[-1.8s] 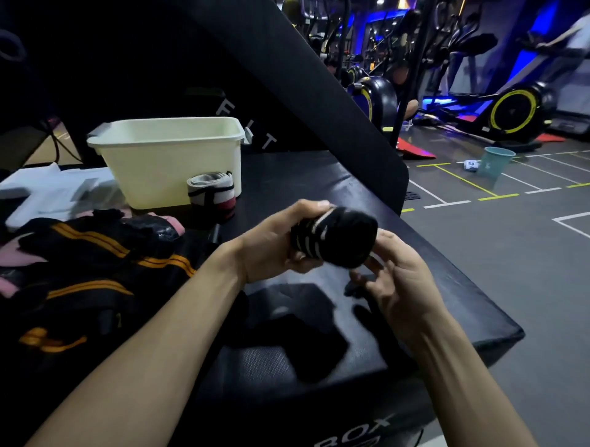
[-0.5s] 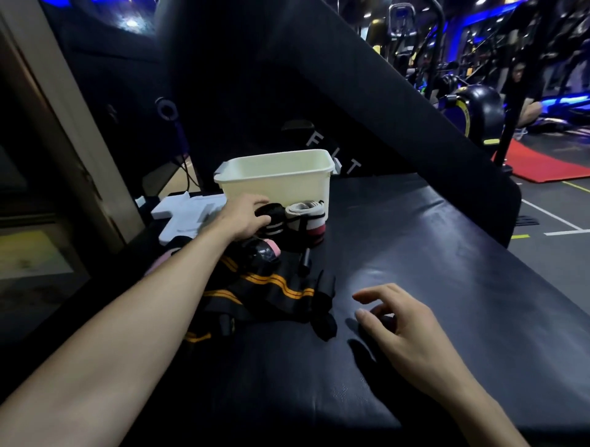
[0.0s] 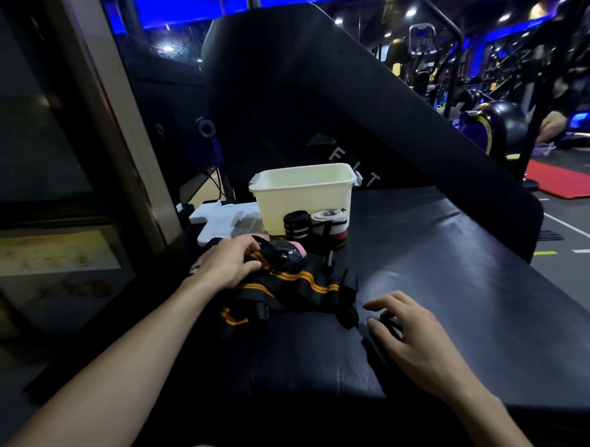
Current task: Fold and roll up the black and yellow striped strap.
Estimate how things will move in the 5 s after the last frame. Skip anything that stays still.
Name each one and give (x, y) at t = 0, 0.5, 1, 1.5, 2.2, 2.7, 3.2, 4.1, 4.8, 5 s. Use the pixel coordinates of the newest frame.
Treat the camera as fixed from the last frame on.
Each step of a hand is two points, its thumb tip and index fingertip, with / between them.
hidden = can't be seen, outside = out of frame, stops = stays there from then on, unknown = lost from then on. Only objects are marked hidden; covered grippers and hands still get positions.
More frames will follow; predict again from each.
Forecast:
black and yellow striped strap: (290, 276) (330, 257) (392, 266) (434, 304) (427, 287) (385, 307) (402, 315) (415, 325) stops
black and yellow striped strap: (251, 293) (251, 293) (251, 293) (251, 293) (251, 293) (251, 293) (251, 293) (276, 291) (305, 254) (312, 269)
left hand: (262, 264)/(259, 249) (330, 218)/(334, 225) (370, 264)/(389, 274) (393, 370)/(400, 347) (407, 336)/(395, 302) (372, 301)/(363, 315) (387, 330)/(366, 342) (277, 308)/(285, 276) (283, 267)/(282, 269) (300, 274)/(300, 282)
right hand: (367, 320)/(363, 312) (376, 304)/(388, 267) (403, 290)/(392, 267) (472, 259)/(435, 270) (482, 228)/(472, 227) (421, 228)/(420, 248) (390, 263)/(407, 254) (336, 307)/(325, 288) (434, 196)/(416, 199) (453, 202)/(432, 202)

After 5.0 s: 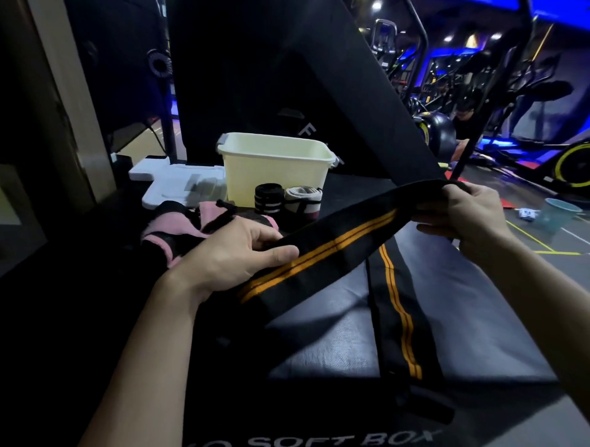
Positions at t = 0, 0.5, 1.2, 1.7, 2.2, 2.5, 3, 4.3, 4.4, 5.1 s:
black and yellow striped strap: (327, 249) (366, 245) (401, 275) (397, 284) (390, 265) (402, 258) (427, 272) (435, 274) (434, 274) (456, 266)
left hand: (299, 252)/(293, 261) (343, 256)/(335, 267) (393, 287)/(389, 306) (389, 297)/(377, 312) (382, 286)/(376, 261) (384, 289)/(388, 275) (411, 321)/(410, 313) (411, 311)/(420, 301) (411, 308)/(418, 306) (444, 308)/(445, 291)
right hand: (440, 196)/(421, 193) (469, 204)/(459, 195) (391, 198)/(391, 193) (377, 218)/(381, 215) (371, 204)/(369, 192) (399, 231)/(392, 222) (422, 333)/(433, 347) (423, 340)/(427, 331) (422, 341)/(425, 330) (454, 318)/(472, 288)

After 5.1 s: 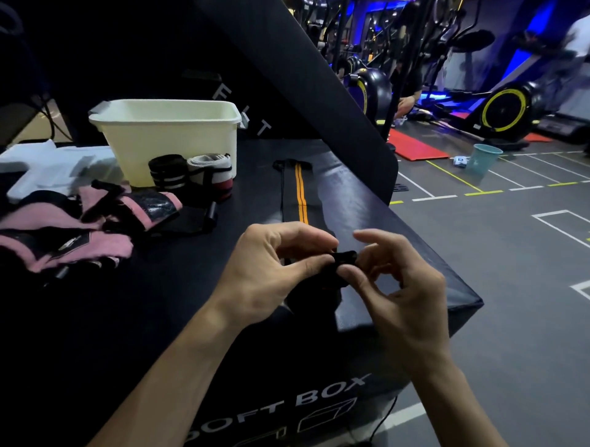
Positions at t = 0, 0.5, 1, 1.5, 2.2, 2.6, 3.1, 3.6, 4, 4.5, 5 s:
black and yellow striped strap: (303, 212) (303, 214) (304, 214) (306, 221) (319, 257) (313, 238) (315, 237) (315, 235) (313, 223) (316, 220) (309, 232)
left hand: (331, 262)/(333, 243) (332, 267)/(334, 238) (326, 262)/(323, 240) (333, 269)/(335, 258) (330, 236)/(333, 220) (305, 210)/(319, 207) (314, 214)/(327, 212) (314, 213)/(321, 214) (304, 192)/(316, 196) (330, 285)/(333, 265) (324, 305)/(318, 296)
right hand: (340, 270)/(356, 234) (339, 266)/(348, 258) (347, 268)/(350, 258) (354, 267)/(356, 260) (341, 294)/(346, 290) (341, 289)/(346, 284) (343, 289)/(346, 285) (341, 291)/(346, 286) (342, 273)/(348, 269) (347, 276)/(351, 274) (336, 303)/(340, 298)

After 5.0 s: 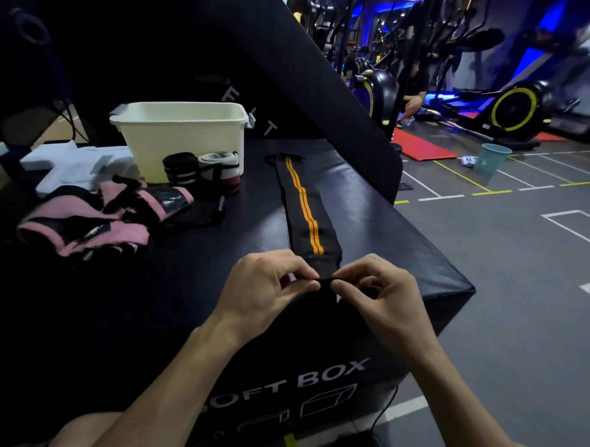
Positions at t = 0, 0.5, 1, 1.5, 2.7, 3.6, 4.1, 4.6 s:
left hand: (321, 285)/(317, 278) (322, 302)/(318, 297) (321, 288)/(308, 297) (322, 307)/(310, 302) (322, 276)/(308, 279) (324, 281)/(311, 273) (317, 265)/(310, 269) (328, 283)/(316, 271)
right hand: (333, 285)/(336, 280) (334, 302)/(338, 303) (323, 291)/(341, 303) (322, 293)/(337, 293) (317, 295)/(333, 289) (319, 279)/(337, 284) (320, 280)/(325, 272) (319, 270)/(323, 275)

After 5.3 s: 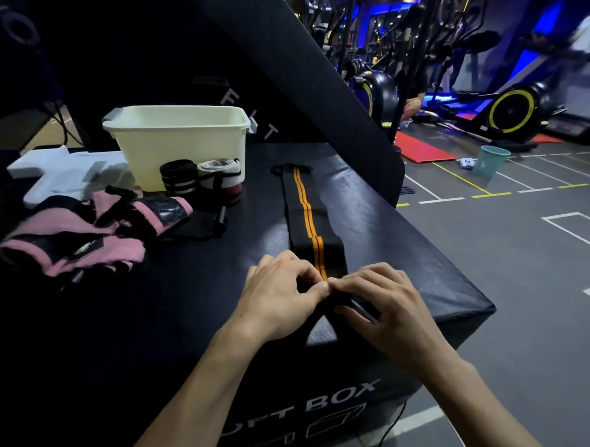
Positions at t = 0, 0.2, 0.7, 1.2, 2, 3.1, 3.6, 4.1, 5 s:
left hand: (327, 276)/(320, 281) (328, 271)/(318, 280) (326, 283)/(322, 269) (319, 261)/(316, 266) (326, 264)/(335, 241) (317, 214)/(306, 204) (314, 211)/(312, 206) (327, 229)/(312, 203) (322, 222)/(309, 207)
right hand: (336, 308)/(331, 282) (332, 302)/(332, 281) (331, 284)/(326, 275) (321, 285)/(320, 267) (327, 304)/(322, 296) (322, 281)/(315, 286) (312, 284)/(322, 283) (317, 287)/(313, 268) (314, 265)/(314, 275)

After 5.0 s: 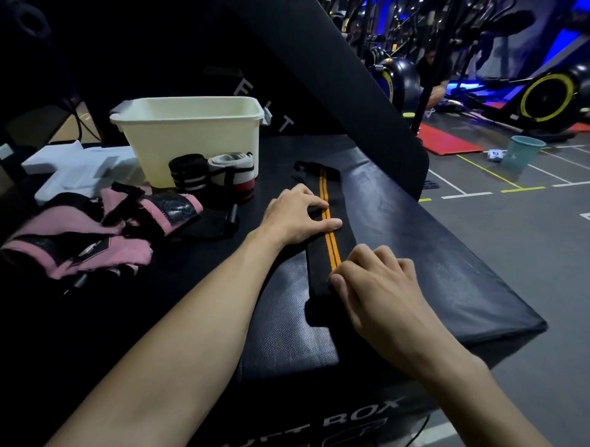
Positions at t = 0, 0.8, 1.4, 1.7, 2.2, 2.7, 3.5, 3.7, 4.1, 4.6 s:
black and yellow striped strap: (331, 244) (331, 243) (329, 248) (324, 224) (325, 246) (335, 251) (331, 238) (335, 238) (336, 236) (335, 245)
left hand: (342, 221)/(328, 205) (341, 226)/(334, 211) (339, 238)/(333, 219) (335, 232)/(332, 218) (338, 233)/(330, 215) (341, 242)/(325, 225) (339, 222)/(332, 217) (332, 216)/(336, 213) (325, 225)/(331, 220) (335, 243)/(331, 234)
right hand: (334, 274)/(334, 282) (330, 299)/(327, 267) (326, 262)/(329, 267) (323, 256)/(336, 253) (337, 289)/(328, 246) (334, 284)/(333, 264) (331, 246)/(340, 252) (322, 282)/(331, 257) (334, 284)/(327, 243) (334, 249)/(337, 257)

